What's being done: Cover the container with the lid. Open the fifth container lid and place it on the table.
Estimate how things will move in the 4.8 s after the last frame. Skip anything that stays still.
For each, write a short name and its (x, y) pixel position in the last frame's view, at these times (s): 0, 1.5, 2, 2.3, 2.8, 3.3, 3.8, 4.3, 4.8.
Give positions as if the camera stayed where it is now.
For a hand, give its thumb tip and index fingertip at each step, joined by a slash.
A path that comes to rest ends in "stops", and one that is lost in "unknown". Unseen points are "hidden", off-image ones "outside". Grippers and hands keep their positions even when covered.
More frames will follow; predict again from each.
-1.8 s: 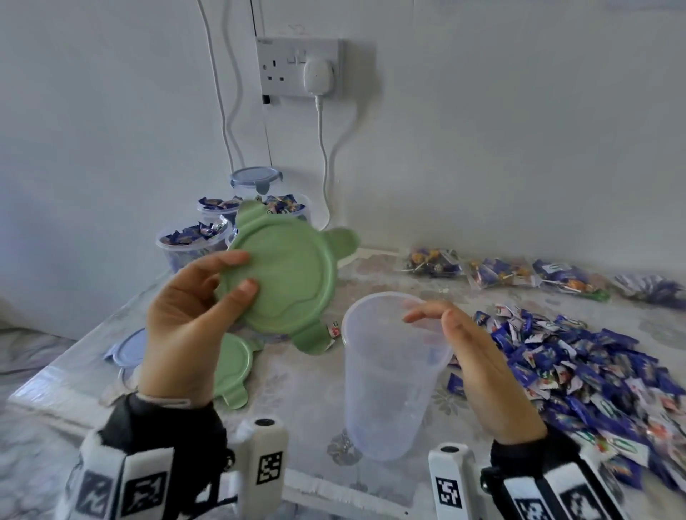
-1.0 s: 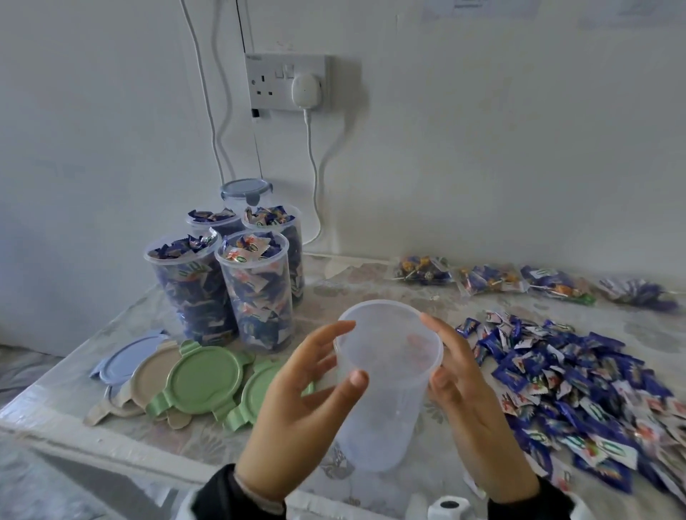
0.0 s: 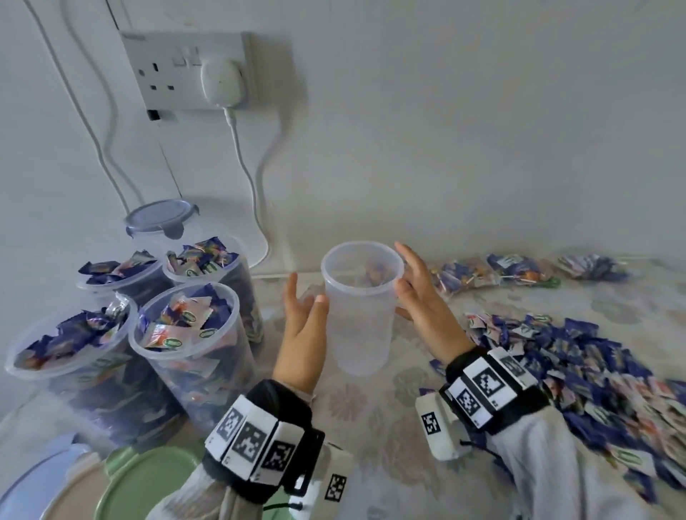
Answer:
clear plastic container: (361, 307) (378, 310) stops
pile of wrapped candies: (584, 386) (572, 409) (617, 416) (607, 420) (629, 428) (620, 419) (588, 406) (586, 409) (610, 422)
left hand: (324, 294)/(302, 264) (517, 342)/(455, 325) (516, 364)/(478, 339) (503, 399)/(463, 369) outside/(521, 383) outside/(565, 380) (587, 456)/(525, 358) (541, 411)/(516, 374) (515, 355)/(506, 358)
right hand: (394, 277)/(394, 240) (593, 331)/(578, 319) outside/(660, 321) outside/(681, 372) outside/(672, 396) outside/(596, 383) (614, 470)/(545, 363) (576, 411)/(544, 374) (565, 366)/(571, 367)

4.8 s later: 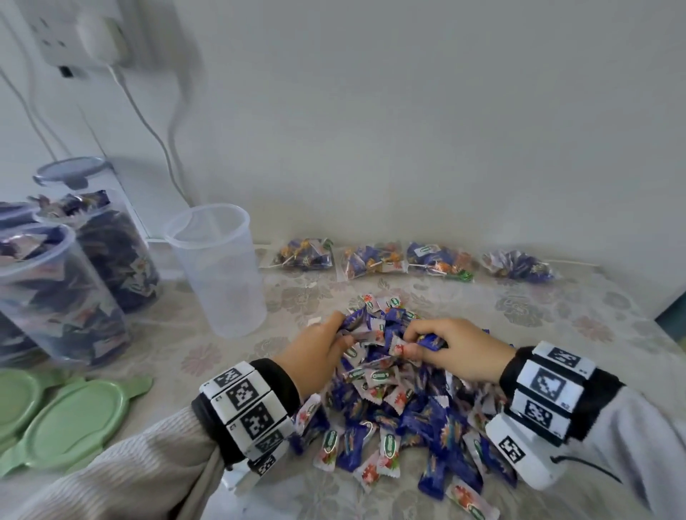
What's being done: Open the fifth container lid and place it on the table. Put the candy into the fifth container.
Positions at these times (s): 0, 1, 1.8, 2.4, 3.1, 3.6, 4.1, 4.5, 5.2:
pile of wrapped candies: (397, 402) (362, 335) (362, 335) (362, 335) (362, 335) (362, 335) (400, 367) (414, 382) (409, 384)
handful of wrapped candies: (345, 335) (196, 217) hidden hidden hidden hidden hidden hidden hidden
handful of wrapped candies: (427, 343) (398, 304) (305, 186) (218, 178) hidden hidden hidden hidden hidden
left hand: (353, 332)/(347, 334) (196, 185)/(205, 181) (231, 238)/(188, 198) (234, 241)/(183, 197) (234, 241)/(184, 196) (234, 237)/(200, 183) (389, 413)/(388, 337) (385, 394)/(390, 352) (383, 394)/(375, 382)
right hand: (398, 348)/(404, 350) (370, 313)/(372, 318) (276, 193)/(280, 205) (168, 180)/(186, 198) (153, 165)/(175, 179) (270, 199)/(263, 213) (426, 443)/(387, 351) (420, 404)/(401, 369) (414, 417)/(398, 380)

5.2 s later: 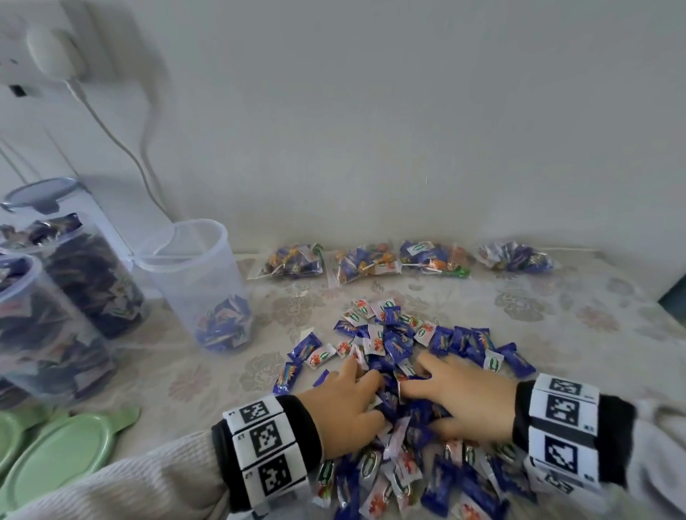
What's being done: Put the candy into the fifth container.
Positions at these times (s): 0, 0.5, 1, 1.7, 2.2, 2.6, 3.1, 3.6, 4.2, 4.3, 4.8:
pile of wrapped candies: (405, 402) (401, 417) (335, 378) (335, 378) (335, 378) (335, 378) (335, 378) (335, 378) (381, 407) (391, 413) (400, 443)
handful of wrapped candies: hidden (371, 369) (197, 185) hidden hidden hidden hidden hidden hidden hidden hidden
handful of wrapped candies: hidden (428, 359) (397, 326) (387, 327) (347, 272) (190, 181) (171, 208) hidden hidden hidden hidden
left hand: (381, 411)/(373, 395) (368, 372)/(363, 366) (197, 195)/(190, 189) (194, 203)/(214, 222) (182, 189)/(186, 188) (204, 260)/(154, 219) (210, 260)/(168, 226) (203, 259)/(162, 221) (315, 342)/(296, 321) (324, 353)/(295, 323) (379, 484)/(381, 381)
right hand: (415, 432)/(396, 391) (406, 378)/(406, 374) (372, 342)/(377, 335) (361, 351)/(372, 337) (320, 291)/(333, 285) (166, 180)/(168, 186) (147, 233)/(157, 221) (136, 200)/(153, 231) (368, 319)/(356, 298) (378, 341)/(362, 316) (427, 489)/(376, 384)

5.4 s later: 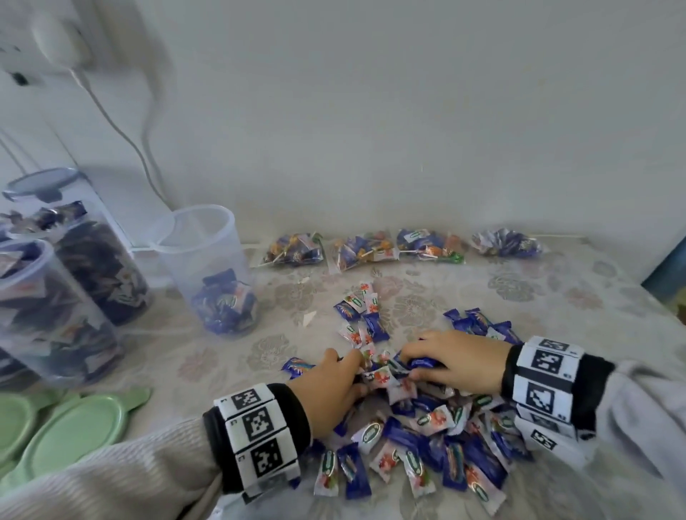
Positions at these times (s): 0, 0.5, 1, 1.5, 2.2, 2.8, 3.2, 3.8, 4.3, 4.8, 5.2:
pile of wrapped candies: (407, 418) (386, 388) (386, 388) (386, 388) (386, 388) (401, 407) (417, 404) (405, 417) (403, 417) (400, 403) (394, 424)
handful of wrapped candies: (362, 377) (227, 188) (193, 207) hidden hidden hidden hidden hidden hidden hidden hidden
handful of wrapped candies: (421, 363) (405, 315) (356, 262) (188, 169) hidden hidden hidden hidden hidden hidden hidden
left hand: (364, 378)/(359, 360) (235, 181)/(239, 182) (207, 197)/(209, 211) (207, 231)/(161, 205) (205, 236)/(162, 193) (359, 301)/(359, 283) (382, 312)/(381, 288) (347, 375)/(336, 324) (389, 509)/(379, 371) (377, 413)/(371, 352) (358, 360)/(352, 353)
right hand: (404, 374)/(400, 367) (380, 324)/(386, 329) (330, 272)/(334, 275) (156, 140)/(164, 146) (261, 186)/(241, 214) (367, 360)/(351, 353) (449, 328)/(443, 307) (471, 399)/(460, 341) (427, 502)/(417, 368) (406, 411)/(400, 356) (403, 365)/(403, 350)

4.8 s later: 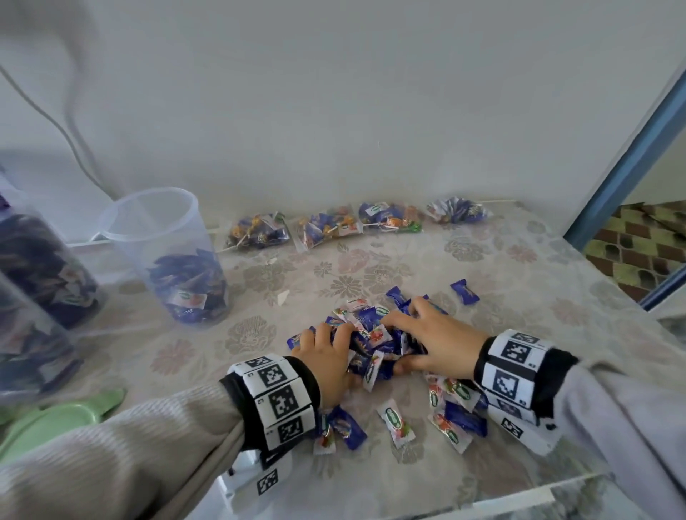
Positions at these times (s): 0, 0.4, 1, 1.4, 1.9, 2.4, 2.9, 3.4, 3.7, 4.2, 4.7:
pile of wrapped candies: (384, 359) (382, 378) (354, 353) (354, 353) (354, 353) (354, 353) (354, 353) (354, 353) (354, 353) (377, 364) (391, 375)
handful of wrapped candies: hidden (340, 323) (144, 167) (137, 198) hidden hidden hidden hidden hidden hidden hidden
handful of wrapped candies: hidden (400, 317) (372, 285) (358, 271) (237, 159) (132, 128) (118, 150) hidden hidden hidden hidden
left hand: (360, 373)/(349, 320) (339, 329)/(333, 323) (143, 172)/(129, 166) (161, 203)/(144, 188) (178, 218)/(108, 181) (181, 222)/(113, 193) (180, 220)/(112, 197) (181, 220)/(107, 194) (180, 228)/(114, 186) (294, 404)/(237, 350) (366, 413)/(329, 336)
right hand: (387, 367)/(376, 321) (382, 327)/(378, 314) (351, 295)/(342, 278) (339, 285)/(335, 273) (208, 157)/(215, 157) (108, 93)/(113, 103) (86, 138)/(91, 138) (101, 152)/(127, 200) (237, 188)/(231, 204) (379, 337)/(352, 295) (371, 384)/(328, 330)

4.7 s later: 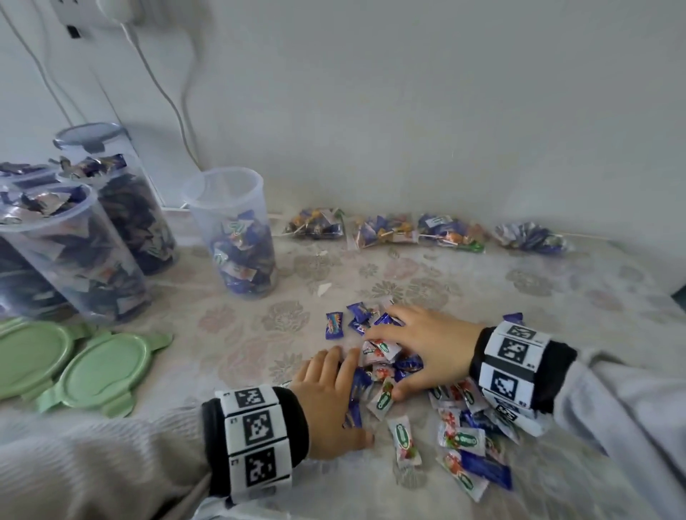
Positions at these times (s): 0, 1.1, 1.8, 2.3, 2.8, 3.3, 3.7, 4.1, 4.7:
pile of wrapped candies: (402, 386) (315, 265) (315, 265) (315, 265) (315, 265) (315, 265) (315, 265) (349, 383) (350, 417)
handful of wrapped candies: hidden (395, 298) (330, 180) (241, 153) (216, 137) hidden hidden hidden hidden
left hand: (375, 423)/(356, 335) (293, 238)/(277, 235) (239, 179)/(210, 157) (245, 202)/(186, 166) (243, 202)/(189, 165) (243, 199)/(179, 164) (328, 280)/(331, 255) (356, 346)/(352, 333) (310, 381)/(319, 347)
right hand: (387, 394)/(357, 330) (385, 308)/(380, 309) (314, 190)/(317, 189) (222, 176)/(230, 167) (185, 131)/(191, 134) (207, 145)/(201, 162) (345, 284)/(334, 271) (375, 379)/(358, 358) (423, 359)/(425, 334)

